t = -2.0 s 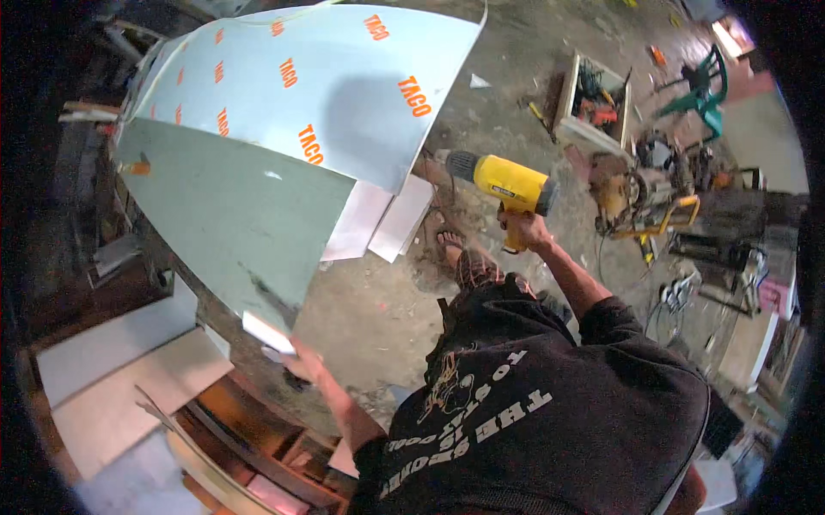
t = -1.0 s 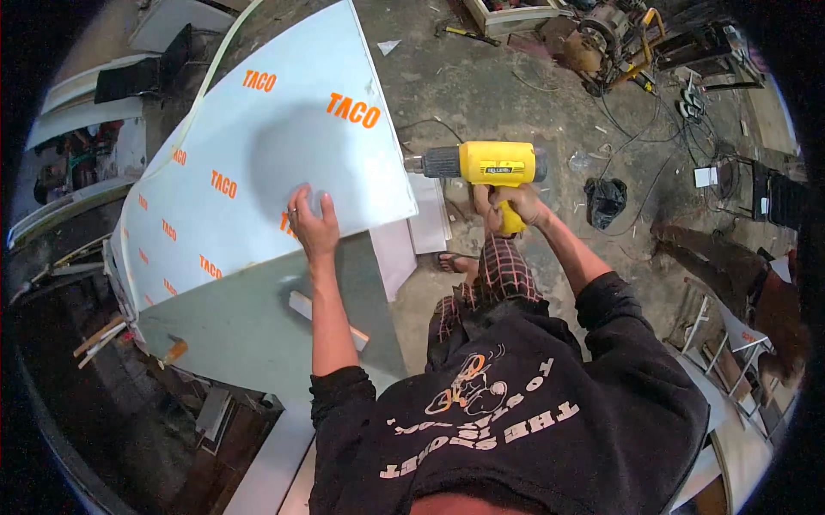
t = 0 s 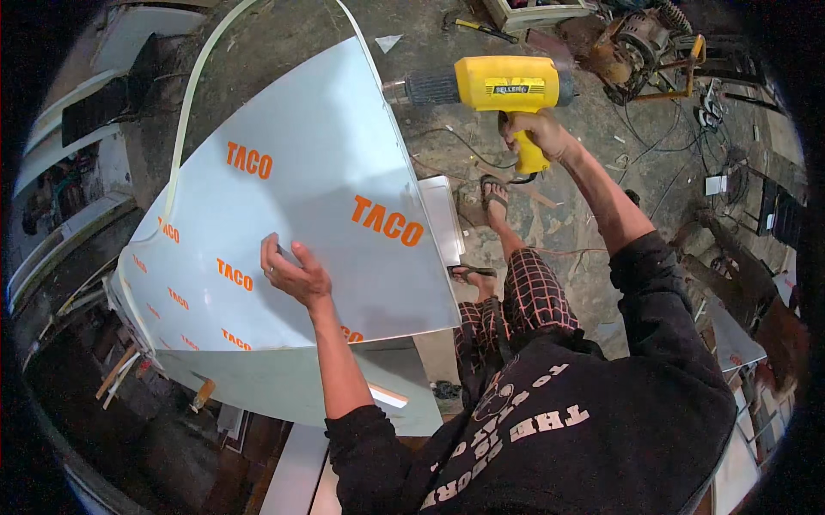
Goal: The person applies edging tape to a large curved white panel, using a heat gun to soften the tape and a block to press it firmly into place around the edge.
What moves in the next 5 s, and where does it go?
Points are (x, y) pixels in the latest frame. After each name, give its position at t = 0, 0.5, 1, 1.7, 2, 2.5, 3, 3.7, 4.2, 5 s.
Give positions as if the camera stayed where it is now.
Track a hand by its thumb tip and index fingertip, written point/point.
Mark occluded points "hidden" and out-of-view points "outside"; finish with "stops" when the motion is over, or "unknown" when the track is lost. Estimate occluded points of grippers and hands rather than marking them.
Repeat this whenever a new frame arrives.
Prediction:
yellow heat gun: (503, 84) (488, 42) (492, 40) (541, 176) (537, 143) (574, 196) (549, 203) (548, 272) (608, 286) (592, 302)
left hand: (296, 243)/(275, 237) (299, 245)/(278, 238) (300, 244)/(277, 237) (300, 241)/(278, 235) (300, 240)/(277, 234) (296, 238)/(276, 231) (294, 233)/(273, 228) (291, 230)/(274, 222) (440, 306)/(452, 303) (394, 302)/(383, 289)
right hand: (508, 129)/(508, 132) (497, 84)/(499, 89) (503, 84)/(508, 89) (547, 223)/(549, 223) (540, 203)/(543, 208) (560, 235)/(561, 238) (546, 248)/(547, 249) (547, 307)/(546, 303) (590, 304)/(587, 302) (576, 322)/(572, 319)

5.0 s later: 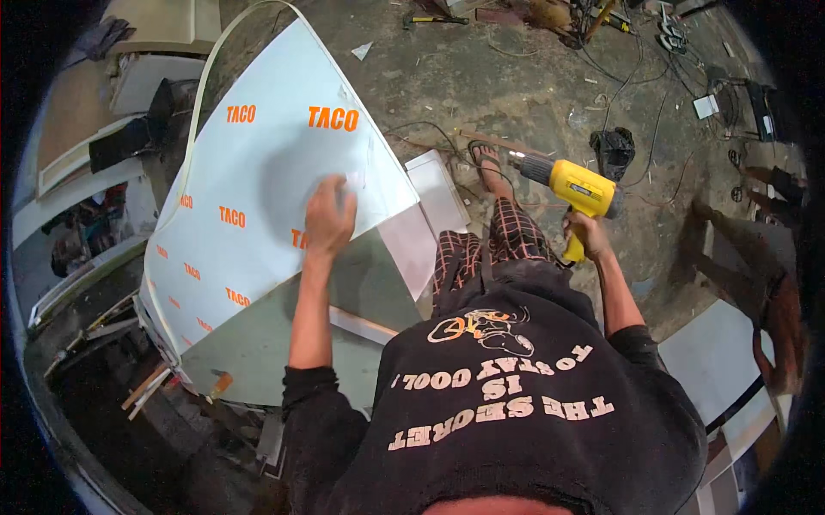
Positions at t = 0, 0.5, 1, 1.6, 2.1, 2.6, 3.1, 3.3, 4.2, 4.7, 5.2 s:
yellow heat gun: (579, 188) (526, 168) (545, 161) (551, 167) (494, 164) (433, 61) outside outside (429, 285) (355, 390) (343, 351)
wooden block with white face: (356, 324) (356, 324) (356, 324) (356, 324) (356, 324) (356, 324) (356, 324) (356, 324) (356, 324) (356, 324) (385, 301)
scrap of clear plastic film: (353, 182) (367, 153) hidden hidden (292, 150) (295, 166) (297, 171) (295, 173) (374, 355) hidden hidden
left hand: (356, 196)/(345, 185) (379, 160)/(366, 162) (405, 194)/(414, 177) (395, 204)/(407, 191) (307, 144)/(292, 145) (305, 155)/(296, 162) (305, 162)/(298, 169) (299, 159)/(297, 168) (381, 356)/(381, 351) (405, 366)/(387, 365) (389, 342)/(376, 355)
right hand: (570, 215)/(566, 215) (533, 202)/(528, 202) (542, 191)/(538, 193) (545, 195)/(541, 197) (507, 198)/(503, 200) (451, 89)/(452, 92) (383, 13)/(389, 18) (391, 19)/(396, 24) (471, 307)/(438, 255) (377, 367)/(356, 341) (429, 288)/(401, 273)

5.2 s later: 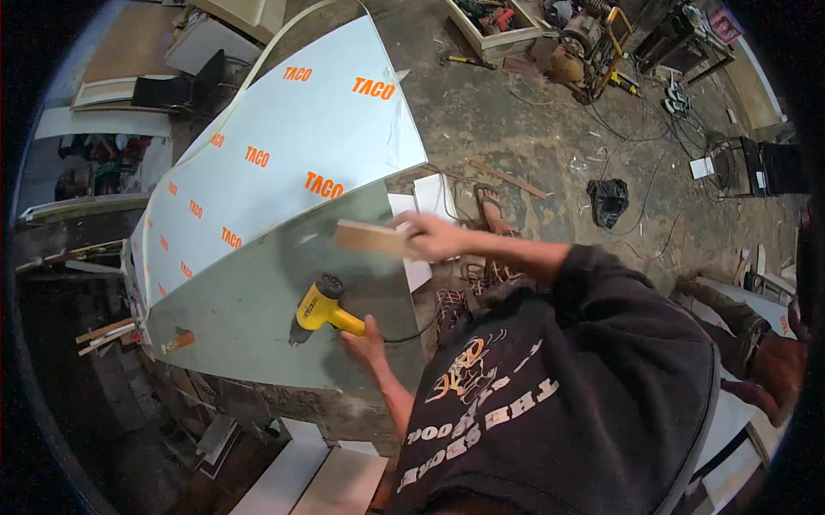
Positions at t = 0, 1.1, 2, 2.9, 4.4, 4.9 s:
yellow heat gun: (318, 309) (353, 265) (353, 265) (353, 265) (590, 20) outside
wooden block with white face: (378, 239) (414, 149) (370, 1) (372, 219) (314, 251) (314, 251)
left hand: (366, 317)/(349, 332) (353, 88)/(331, 74) (364, 85)/(333, 74) (437, 310)/(441, 314) (392, 136)/(401, 154) (335, 54)/(335, 61)
right hand: (420, 246)/(397, 230) (421, 138)/(421, 145) (387, 2)/(389, 6) (382, 211)/(388, 203) (579, 38)/(580, 38) outside

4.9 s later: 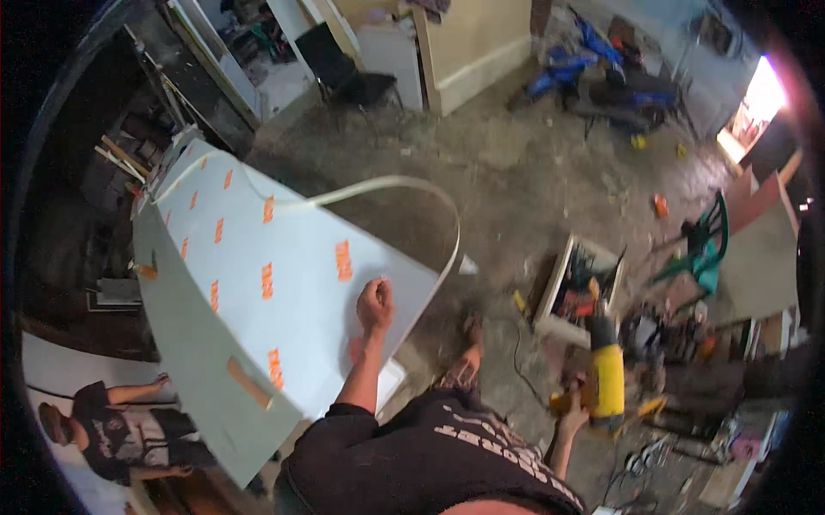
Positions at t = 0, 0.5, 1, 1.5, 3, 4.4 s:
yellow heat gun: (605, 379) (581, 184) (469, 81) (413, 90) hidden (247, 109)
left hand: (386, 281)/(383, 283) (346, 194)/(342, 193) (295, 261)/(298, 264) (292, 278)/(296, 286) (177, 180)/(171, 193) (168, 168)/(161, 184)
right hand: (574, 385)/(575, 379) (564, 203)/(559, 206) (475, 97)/(475, 101) (419, 100)/(420, 104) (286, 93)/(291, 96) (251, 107)/(255, 108)

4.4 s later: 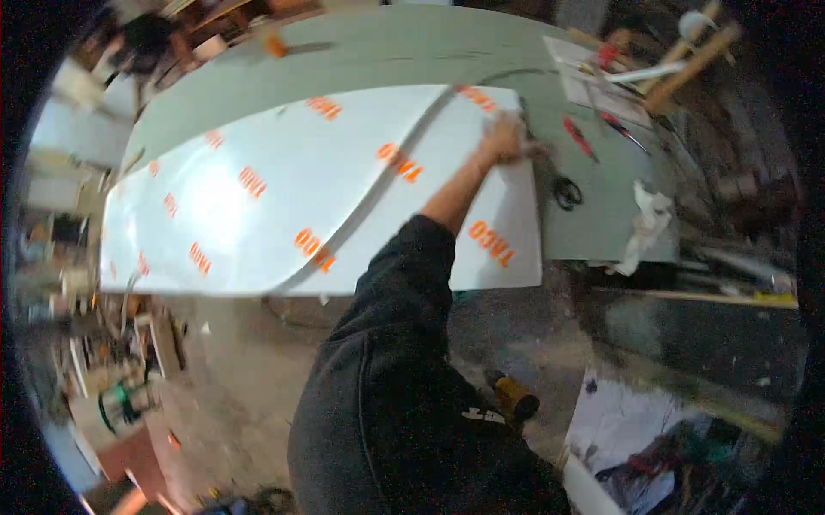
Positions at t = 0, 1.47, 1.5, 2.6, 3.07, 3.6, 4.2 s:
yellow heat gun: (513, 397) (275, 327) (266, 328) (209, 318) (172, 342) (154, 359) (115, 303)
left hand: (535, 150)/(514, 114) (254, 472)/(260, 477) (255, 472)/(261, 477) (138, 380)/(142, 384) (112, 317)/(113, 322) (104, 264)/(103, 255) (109, 268)/(108, 267)
right hand: (516, 402)/(517, 402) (284, 344)/(290, 328) (275, 345)/(280, 328) (209, 336)/(213, 328) (167, 353)/(172, 356) (147, 353)/(151, 357) (110, 296)/(114, 302)

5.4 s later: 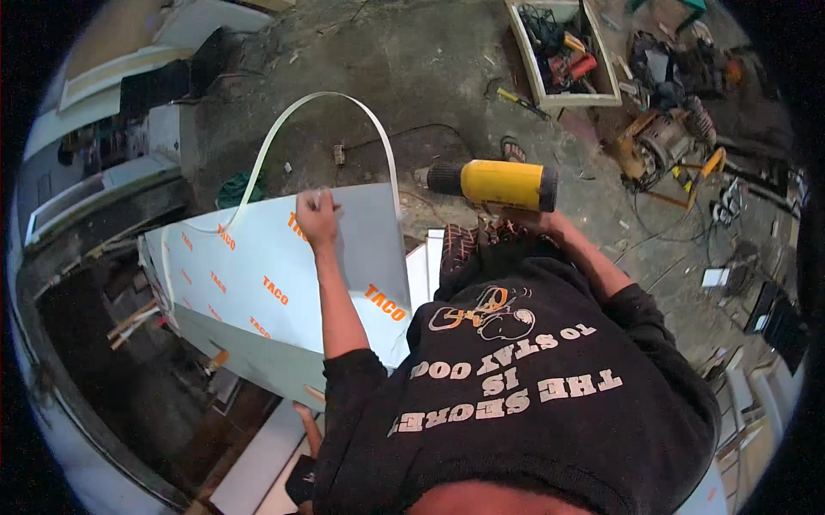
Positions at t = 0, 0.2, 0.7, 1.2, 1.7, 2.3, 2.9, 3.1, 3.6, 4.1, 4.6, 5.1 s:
yellow heat gun: (499, 184) (493, 181) (497, 222) (493, 245) (492, 238) (496, 243) (493, 229) (494, 234) (495, 242) (493, 237) (482, 246) (492, 241)
long white edging tape: (286, 113) (286, 113) (321, 103) (313, 112) (309, 114) (315, 111) (317, 108) (318, 107) (317, 108) (318, 108) (316, 107) (305, 110)
scrap of clear plastic film: (313, 200) (329, 130) (365, 107) (357, 107) (356, 108) (360, 106) (363, 103) (364, 102) (363, 104) (363, 103) (362, 103) (351, 109)
left hand: (330, 189)/(322, 198) (351, 138)/(341, 136) (360, 114)/(363, 110) (351, 121)/(350, 114) (350, 122)/(349, 116) (354, 120)/(353, 114) (357, 117)/(356, 111) (358, 117)/(357, 110) (357, 119)/(355, 113) (355, 118)/(356, 112) (356, 118)/(355, 111) (346, 124)/(344, 117)
right hand: (507, 216)/(504, 202) (498, 216)/(499, 205) (513, 241)/(505, 234) (516, 239)/(506, 234) (507, 231)/(494, 226) (502, 237)/(492, 233) (506, 221)/(493, 219) (504, 229)/(494, 224) (510, 235)/(500, 230) (514, 229)/(499, 223) (500, 252)/(490, 234) (501, 237)/(492, 231)

